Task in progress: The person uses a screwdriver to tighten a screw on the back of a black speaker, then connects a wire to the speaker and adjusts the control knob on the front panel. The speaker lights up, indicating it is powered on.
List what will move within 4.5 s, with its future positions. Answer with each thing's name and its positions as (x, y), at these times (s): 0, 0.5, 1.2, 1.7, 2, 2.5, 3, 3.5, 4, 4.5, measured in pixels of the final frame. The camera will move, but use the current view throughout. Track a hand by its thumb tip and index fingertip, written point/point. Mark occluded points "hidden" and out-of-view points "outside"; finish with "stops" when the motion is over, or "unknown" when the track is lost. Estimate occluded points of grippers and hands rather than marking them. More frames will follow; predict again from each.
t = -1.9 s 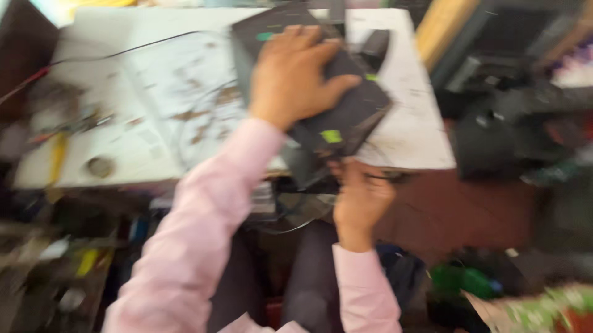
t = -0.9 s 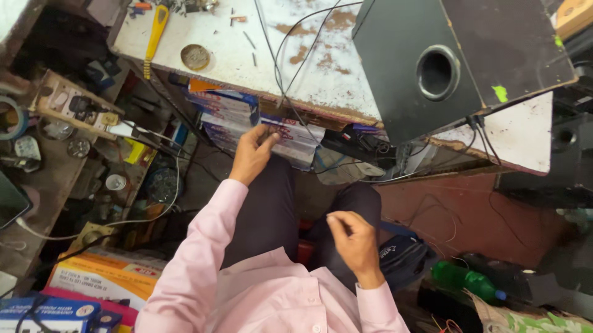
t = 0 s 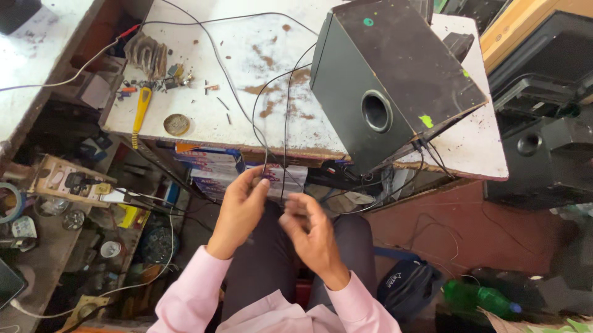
thin black speaker wire with plug: (255, 130) (280, 151) (272, 89) (286, 110) (289, 114) (292, 117) (292, 117) (292, 117) hidden hidden
thin black speaker wire with plug: (287, 106) (287, 106) (287, 106) (287, 106) (287, 106) (287, 106) (287, 106) (323, 177) (394, 173) (366, 179)
black power cord: (257, 98) (257, 98) (257, 98) (257, 98) (257, 98) (257, 98) (255, 132) (266, 120) stops
left hand: (265, 179)/(268, 166) (298, 172)/(305, 165) (342, 154)/(349, 142) (386, 142)/(417, 107) (372, 154)/(419, 110) (268, 170)/(264, 146) (255, 180)/(257, 186) (300, 146)/(308, 142) (390, 160)/(393, 162) (393, 192)/(397, 200)
right hand: (284, 220)/(288, 199) (343, 214)/(338, 204) (440, 175)/(443, 157) (418, 153)/(425, 141) (416, 149)/(421, 137) (448, 192)/(446, 186) (355, 238)/(355, 233) (340, 212)/(342, 193) (461, 184)/(465, 173) (446, 164)/(452, 156)

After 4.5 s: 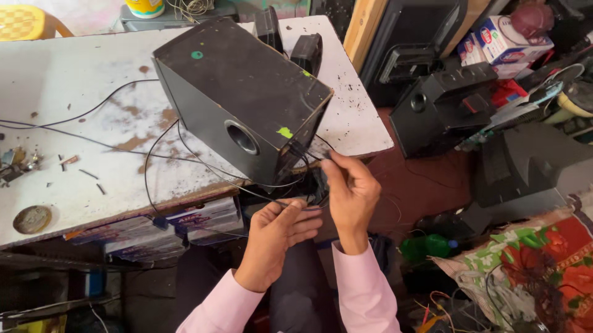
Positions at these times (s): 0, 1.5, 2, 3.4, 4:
large black subwoofer speaker: (241, 100) (241, 100) (211, 112) (189, 113) (200, 109)
thin black speaker wire with plug: (269, 198) (245, 205) hidden hidden hidden
left hand: (296, 201)/(305, 206) (220, 125)/(182, 91) (187, 164)/(150, 131) (218, 168)/(104, 141) (217, 178)/(150, 127)
right hand: (330, 160)/(333, 151) (333, 105)/(337, 85) (258, 195)/(261, 165) (293, 84)/(289, 72) (256, 45)/(271, 17)

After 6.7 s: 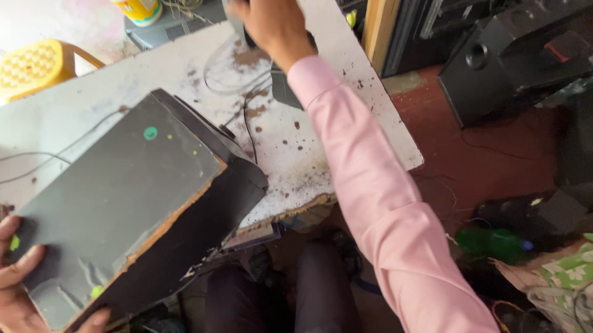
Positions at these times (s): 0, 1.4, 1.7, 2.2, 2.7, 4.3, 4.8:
large black subwoofer speaker: (130, 217) (133, 209) (135, 209) (144, 205) (158, 178) (134, 202) (163, 210)
small black satellite speaker: (287, 83) (287, 83) (313, 101) (444, 211) (487, 235) hidden hidden
left hand: (107, 302)/(42, 247) (132, 287)/(47, 242) (123, 285)/(43, 248) (146, 275)/(53, 203) (154, 183)/(128, 111) (132, 257)/(130, 129) (51, 274)/(214, 187)

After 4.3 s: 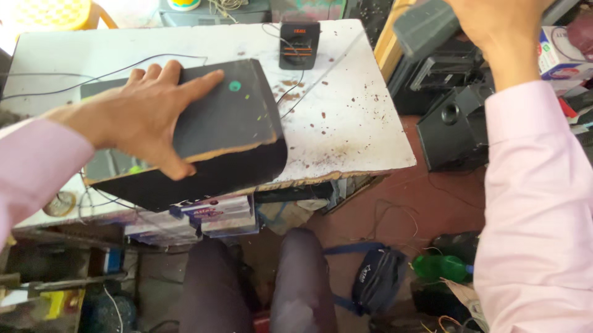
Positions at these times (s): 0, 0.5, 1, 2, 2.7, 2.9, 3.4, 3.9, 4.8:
large black subwoofer speaker: (190, 134) (228, 138) (225, 130) (242, 133) (187, 118) (201, 119) (227, 106) (218, 125) (218, 125)
small black satellite speaker: hidden hidden (446, 39) (363, 112) stops
left hand: (182, 176)/(211, 72) (139, 157)/(273, 130) (139, 107)/(259, 121) (225, 214)/(191, 173) (172, 205)/(174, 197) (181, 203)/(180, 191) (201, 196)/(167, 162) (131, 264)/(105, 255) (153, 332)/outside

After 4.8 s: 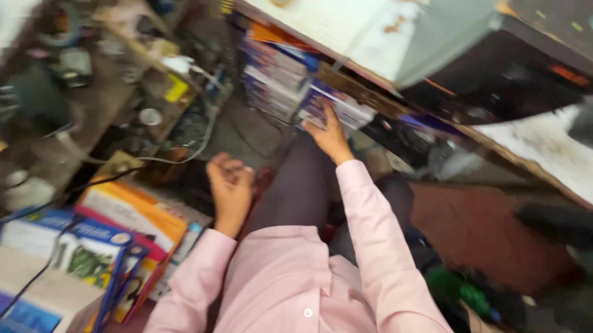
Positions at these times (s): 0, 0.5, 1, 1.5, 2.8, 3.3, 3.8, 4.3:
large black subwoofer speaker: (500, 56) (500, 56) (500, 56) (500, 56) (500, 56) (469, 34) (506, 36) outside
black power cord: (350, 48) (337, 66) (362, 29) stops
left hand: (249, 170)/(228, 155) (226, 140)/(208, 130) (154, 20)/outside (258, 93)/(211, 61) (390, 97)/(389, 79) (462, 54)/outside outside outside
right hand: (308, 122)/(316, 105) (330, 107)/(322, 107) (360, 182)/(368, 170) (371, 198)/(390, 194) (449, 121)/(472, 118) (536, 104)/(520, 61) outside outside

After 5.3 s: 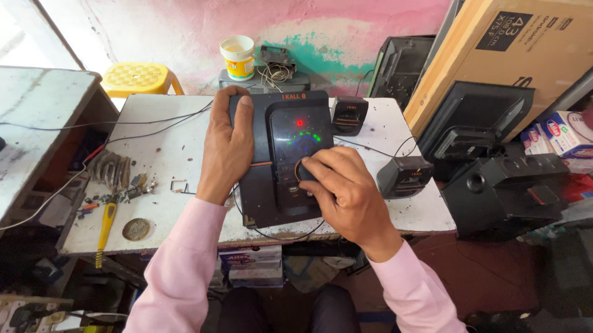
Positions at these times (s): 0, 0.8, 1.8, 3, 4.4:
large black subwoofer speaker: (283, 157) (286, 169) (286, 166) (284, 159) (283, 158)
left hand: (246, 100)/(244, 94) (247, 113)/(245, 104) (246, 111)/(244, 102) (247, 101)/(244, 95) (246, 98)/(243, 94)
right hand: (301, 185)/(306, 161) (319, 200)/(302, 183) (303, 194)/(315, 169) (262, 216)/(285, 169) (283, 204)/(299, 171)

